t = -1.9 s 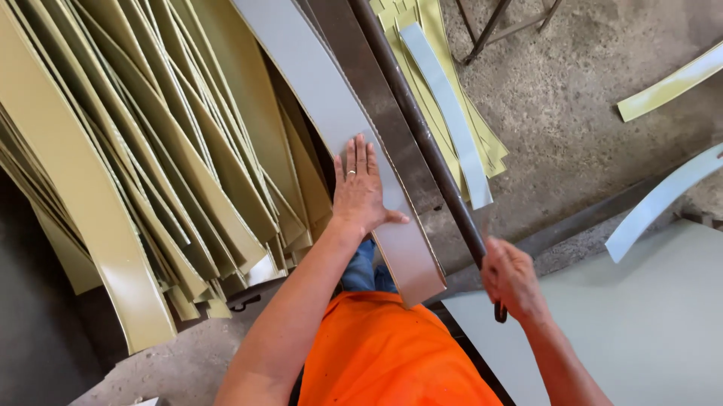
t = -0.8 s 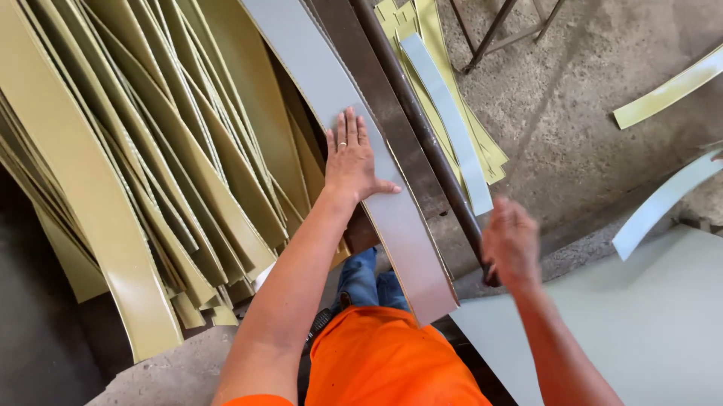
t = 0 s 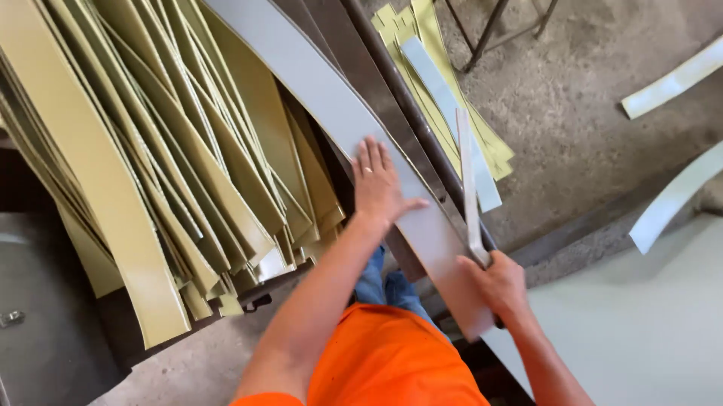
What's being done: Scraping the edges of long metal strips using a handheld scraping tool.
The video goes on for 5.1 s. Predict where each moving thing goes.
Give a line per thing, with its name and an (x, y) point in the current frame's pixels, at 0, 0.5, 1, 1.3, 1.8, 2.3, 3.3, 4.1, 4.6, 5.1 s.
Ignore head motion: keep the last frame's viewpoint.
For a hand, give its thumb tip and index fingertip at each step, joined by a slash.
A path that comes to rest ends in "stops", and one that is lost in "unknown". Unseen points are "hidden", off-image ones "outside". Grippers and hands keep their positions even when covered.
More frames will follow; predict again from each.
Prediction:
long curved grey metal strip: (367, 147) (412, 236) (414, 233) (411, 232) (414, 230) (414, 235) (408, 235) (407, 257) (411, 276) (411, 269)
flat metal scraping tool with dark handle: (470, 203) (521, 300) (461, 294) (489, 310) (482, 264) (490, 270) hidden (491, 232) (491, 222) (503, 201)
left hand: (425, 212)/(376, 145) (436, 260)/(393, 179) (429, 262)/(395, 180) (429, 260)/(394, 179) (426, 265)/(391, 183) (425, 265)/(388, 180) (400, 222)/(363, 141) (400, 232)/(372, 153) (392, 232)/(355, 148) (392, 232)/(356, 146)
right hand: (458, 265)/(483, 270) (511, 370)/(529, 389) (499, 348)/(512, 365) (521, 327)/(519, 353) (493, 322)/(508, 340) (498, 291)/(498, 316) (490, 270)/(490, 292) (457, 291)/(472, 311) (492, 300)/(502, 308) (484, 272)/(482, 297)

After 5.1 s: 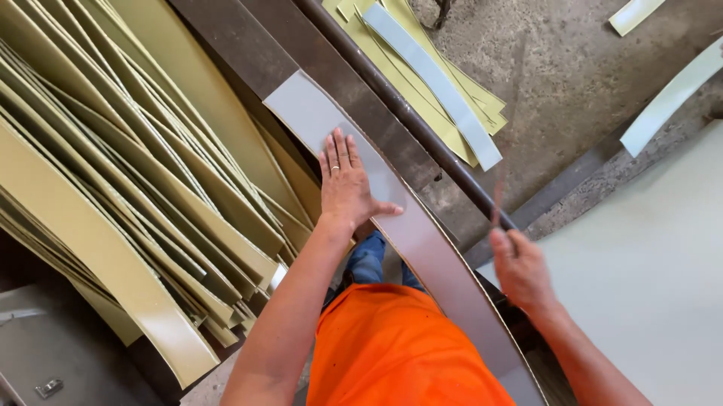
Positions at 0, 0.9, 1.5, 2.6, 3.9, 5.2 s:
long curved grey metal strip: (427, 248) (419, 233) (414, 227) (405, 217) (420, 234) (270, 68)
flat metal scraping tool with dark handle: (505, 158) (467, 123) (407, 157) (372, 121) (412, 105) (406, 95)
left hand: (399, 215)/(342, 136) (378, 180)/(323, 102) (375, 177)/(322, 100) (365, 159)/(311, 85) (366, 161)/(312, 86) (330, 136)/(333, 143)
right hand: (501, 233)/(504, 259) (478, 194)/(491, 222) (444, 206)/(470, 219) (409, 162)/(438, 177) (434, 177)/(455, 197) (433, 200)/(448, 204)

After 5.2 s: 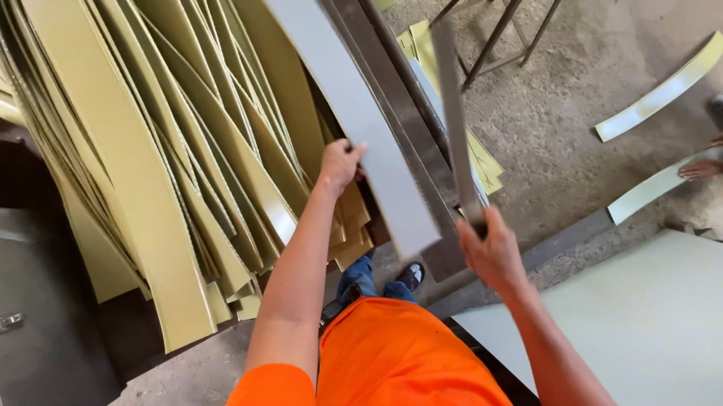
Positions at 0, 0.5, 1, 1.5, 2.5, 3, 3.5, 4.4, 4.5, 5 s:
flat metal scraping tool with dark handle: (458, 130) (448, 196) (496, 202) (435, 220) (489, 222) (493, 244) (466, 256) (475, 235) (490, 231) (451, 245)
left hand: (369, 150)/(367, 157) (378, 156)/(363, 176) (378, 154)/(362, 178) (379, 154)/(363, 176) (397, 169)/(349, 167) (411, 190)/(406, 168) (408, 191)/(406, 168) (404, 188)/(395, 165) (402, 190)/(395, 165) (393, 207)/(368, 202)
right hand: (459, 224)/(470, 231) (455, 279)/(464, 285) (480, 283)/(489, 293) (456, 282)/(474, 292) (491, 297)/(499, 318) (501, 312)/(506, 339) (495, 314)/(504, 331) (484, 306)/(500, 324) (492, 305)/(505, 322) (472, 309)/(487, 321)

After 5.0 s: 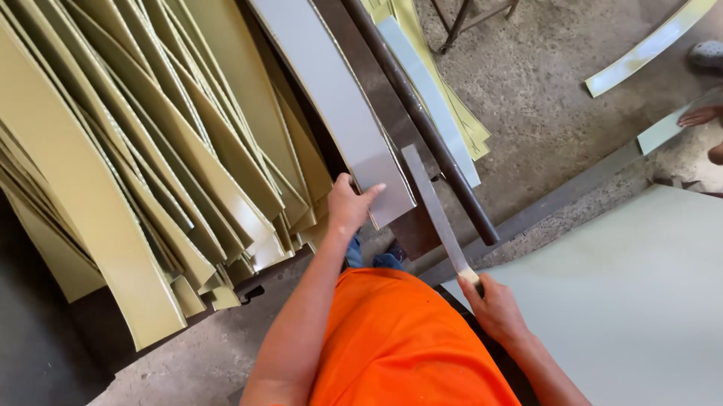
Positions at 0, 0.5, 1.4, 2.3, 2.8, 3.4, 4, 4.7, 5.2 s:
long curved grey metal strip: (316, 59) (301, 61) (298, 56) (293, 49) (292, 54) (290, 55) (304, 63) (314, 81) (316, 90)
flat metal scraping tool with dark handle: (437, 220) (434, 223) (432, 219) (420, 79) (446, 109) (411, 172) (420, 158) (383, 116) (396, 129)
left hand: (375, 184)/(351, 181) (373, 189)/(355, 193) (369, 173)/(348, 170) (370, 161)/(319, 104) (368, 161)/(318, 103) (366, 163)/(316, 106) (382, 182)/(329, 123) (364, 152)/(311, 89) (363, 153)/(311, 92)
right hand: (460, 282)/(476, 293) (453, 297)/(470, 305) (450, 292)/(463, 292) (433, 193)/(444, 208) (438, 221)/(453, 223) (435, 235)/(453, 244) (434, 234)/(444, 246) (409, 179)/(425, 190) (416, 186)/(434, 198)

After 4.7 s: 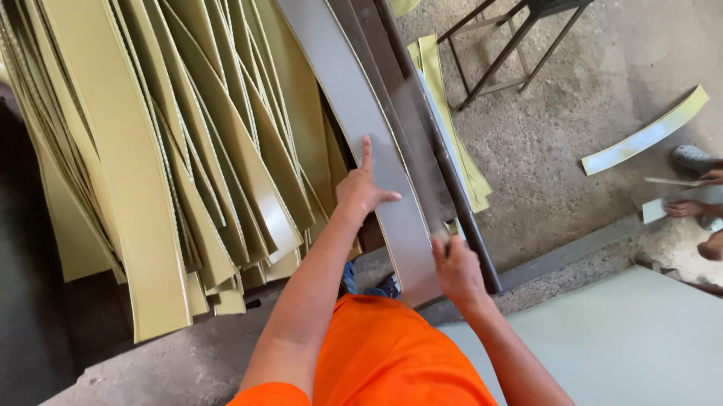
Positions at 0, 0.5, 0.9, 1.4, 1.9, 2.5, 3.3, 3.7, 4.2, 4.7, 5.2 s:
long curved grey metal strip: (367, 130) (366, 137) (359, 126) (381, 189) (393, 221) (391, 221) (389, 222) (390, 221) (391, 230) (393, 236) (388, 236)
flat metal scraping tool with dark handle: (427, 175) (434, 186) (435, 199) (494, 249) (482, 271) (427, 253) (430, 262) (427, 256) (488, 165) (416, 209) (421, 228)
left hand: (400, 202)/(362, 136) (398, 203)/(361, 138) (394, 200)/(355, 135) (419, 278)/(384, 218) (391, 231)/(365, 162) (390, 233)/(360, 163) (389, 239)/(358, 166) (388, 234)/(358, 161) (376, 200)/(344, 129) (380, 200)/(348, 129) (375, 211)/(343, 142)
right hand: (443, 238)/(455, 251) (444, 244)/(460, 258) (445, 256)/(459, 273) (458, 317)/(477, 333) (464, 344)/(479, 362) (432, 320)/(447, 331) (441, 325)/(459, 341) (436, 321)/(451, 339) (445, 272)/(453, 291) (430, 262)/(447, 272) (428, 286)/(443, 304)

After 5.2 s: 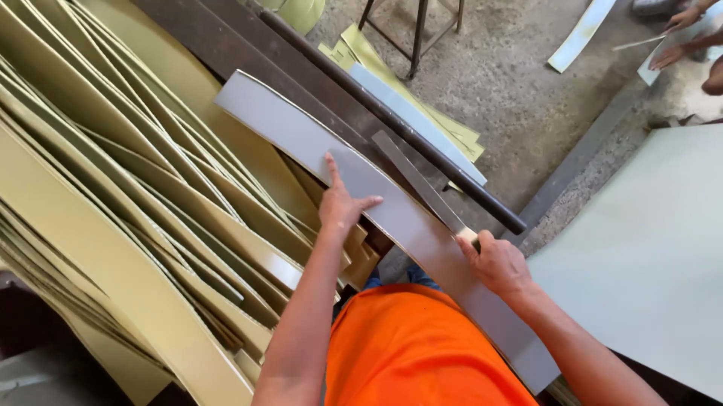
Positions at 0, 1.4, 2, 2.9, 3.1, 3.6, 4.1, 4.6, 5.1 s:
long curved grey metal strip: (401, 217) (414, 224) (414, 227) (408, 224) (407, 224) (415, 227) (420, 226) (425, 237) (427, 227)
flat metal scraping tool with dark handle: (427, 194) (390, 139) (363, 107) (325, 125) (327, 99) (378, 144) (452, 198) (496, 196) (470, 195)
left hand: (379, 201)/(318, 156) (366, 182)/(304, 137) (341, 165)/(282, 121) (343, 165)/(282, 122) (342, 165)/(282, 122) (343, 165)/(283, 121) (341, 161)/(281, 116) (329, 128)/(270, 125) (385, 168)/(400, 168)
right hand: (460, 242)/(482, 251) (432, 208)/(457, 218) (406, 195)/(434, 202) (360, 151)/(384, 153) (363, 152)/(390, 160) (414, 193)/(439, 197) (457, 235)/(483, 243) (486, 271)/(503, 274) (474, 297)/(484, 282)

